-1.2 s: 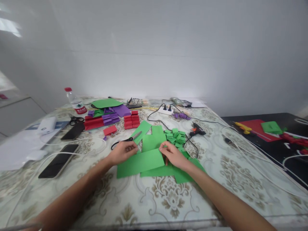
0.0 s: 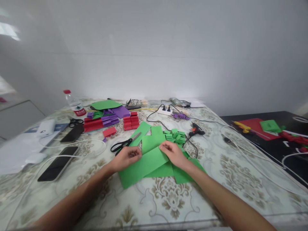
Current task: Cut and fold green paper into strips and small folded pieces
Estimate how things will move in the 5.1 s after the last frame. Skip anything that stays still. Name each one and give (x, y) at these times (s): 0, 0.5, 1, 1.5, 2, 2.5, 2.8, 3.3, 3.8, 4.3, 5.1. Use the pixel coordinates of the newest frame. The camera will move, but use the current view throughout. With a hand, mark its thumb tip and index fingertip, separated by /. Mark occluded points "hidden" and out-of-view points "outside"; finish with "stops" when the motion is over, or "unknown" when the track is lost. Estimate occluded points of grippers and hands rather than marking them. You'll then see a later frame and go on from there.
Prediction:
creased green paper sheet: (143, 166) (151, 150) (149, 149) stops
left hand: (142, 157)/(139, 160) (136, 144)/(133, 148) (136, 142)/(134, 143) (131, 142)/(135, 139) (130, 147)/(135, 138) (130, 146)/(135, 138) (130, 146)/(135, 139) (130, 147)/(136, 140) (128, 148)/(136, 140) (130, 146)/(136, 139) (136, 143)/(136, 142)
right hand: (158, 147)/(161, 151) (166, 137)/(167, 142) (161, 146)/(163, 140) (161, 145)/(163, 140) (161, 145)/(163, 140) (161, 145)/(163, 140) (161, 145)/(163, 140) (161, 143)/(163, 142) (161, 143)/(161, 144) (161, 142)/(163, 143) (165, 138)/(162, 145)

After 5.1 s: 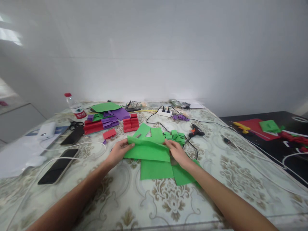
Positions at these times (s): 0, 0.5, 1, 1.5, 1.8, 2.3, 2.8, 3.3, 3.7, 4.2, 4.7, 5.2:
creased green paper sheet: (148, 150) (147, 146) (147, 148) (148, 146) (148, 146) (149, 148) (149, 148) (146, 148) (149, 188) (152, 196) (150, 185) (143, 161)
left hand: (136, 145)/(136, 144) (136, 145)/(135, 142) (134, 143)/(131, 139) (136, 146)/(135, 144) (136, 146)/(135, 144) (136, 145)/(135, 143) (135, 144)/(134, 144) (132, 139)/(129, 142) (145, 156)/(142, 156) (148, 162)/(144, 164) (144, 155)/(141, 157) (134, 141)/(131, 144)
right hand: (165, 139)/(162, 147) (164, 140)/(165, 147) (163, 143)/(166, 137) (160, 147)/(160, 143) (160, 148)/(160, 143) (161, 145)/(162, 142) (163, 143)/(162, 142) (167, 138)/(164, 138) (154, 156)/(149, 159) (149, 168)/(145, 170) (150, 165)/(149, 172) (154, 154)/(159, 165)

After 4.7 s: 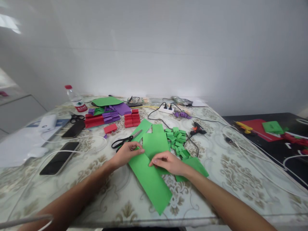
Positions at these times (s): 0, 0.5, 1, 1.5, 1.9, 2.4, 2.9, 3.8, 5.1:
creased green paper sheet: (150, 180) (144, 157) (146, 160) (138, 176) (137, 174) (138, 173) (152, 149) (155, 177) (150, 172)
left hand: (145, 151)/(142, 152) (136, 137)/(132, 139) (140, 148)/(138, 149) (148, 162)/(145, 164) (147, 159)/(142, 163) (147, 158)/(143, 162) (138, 142)/(135, 146) (147, 156)/(145, 157) (145, 149)/(142, 151)
right hand: (151, 161)/(149, 167) (155, 150)/(159, 161) (158, 147)/(159, 146) (150, 159)/(154, 160) (154, 153)/(156, 156) (151, 156)/(154, 158) (166, 137)/(167, 141) (150, 161)/(154, 164) (152, 161)/(153, 160)

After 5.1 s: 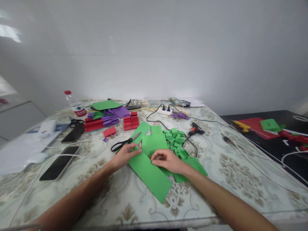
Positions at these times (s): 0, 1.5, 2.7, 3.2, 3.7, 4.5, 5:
creased green paper sheet: (150, 173) (139, 153) (149, 161) (140, 184) (153, 153) (150, 146) (135, 181)
left hand: (144, 151)/(141, 153) (131, 137)/(129, 139) (136, 144)/(136, 145) (147, 164)/(146, 166) (135, 151)/(135, 153) (133, 141)/(131, 143) (144, 152)/(148, 160)
right hand: (151, 163)/(152, 162) (157, 157)/(158, 153) (159, 146)/(160, 145) (148, 159)/(152, 159) (165, 138)/(166, 139) (163, 141)/(167, 138) (151, 160)/(155, 152)

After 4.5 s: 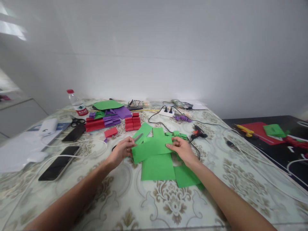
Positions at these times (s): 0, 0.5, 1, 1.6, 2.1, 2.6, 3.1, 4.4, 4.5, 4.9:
creased green paper sheet: (152, 148) (136, 184) (141, 193) (147, 190) (156, 195) (152, 207) (153, 205) (150, 209) (150, 209) (152, 204)
left hand: (135, 143)/(133, 145) (146, 155)/(149, 163) (149, 163)/(151, 166) (148, 168)/(152, 157) (148, 165)/(149, 160) (151, 165)/(149, 167) (152, 164)/(150, 167) (150, 164)/(148, 167) (151, 163)/(148, 167) (150, 160)/(147, 165)
right hand: (165, 144)/(169, 141) (153, 163)/(157, 155) (153, 163)/(157, 158) (155, 160)/(157, 153) (154, 160)/(153, 158) (150, 164)/(151, 165) (151, 163)/(151, 165) (150, 164)/(150, 167) (151, 164)/(151, 166) (151, 161)/(151, 163)

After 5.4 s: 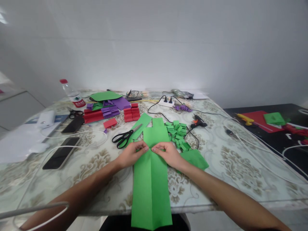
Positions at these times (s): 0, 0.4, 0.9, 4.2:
creased green paper sheet: (152, 186) (149, 183) (148, 173) (147, 150)
left hand: (149, 147)/(147, 152) (149, 146)/(146, 150) (145, 140)/(143, 148) (139, 134)/(140, 140)
right hand: (150, 149)/(151, 151) (151, 148)/(151, 151) (154, 144)/(154, 149) (156, 140)/(157, 146)

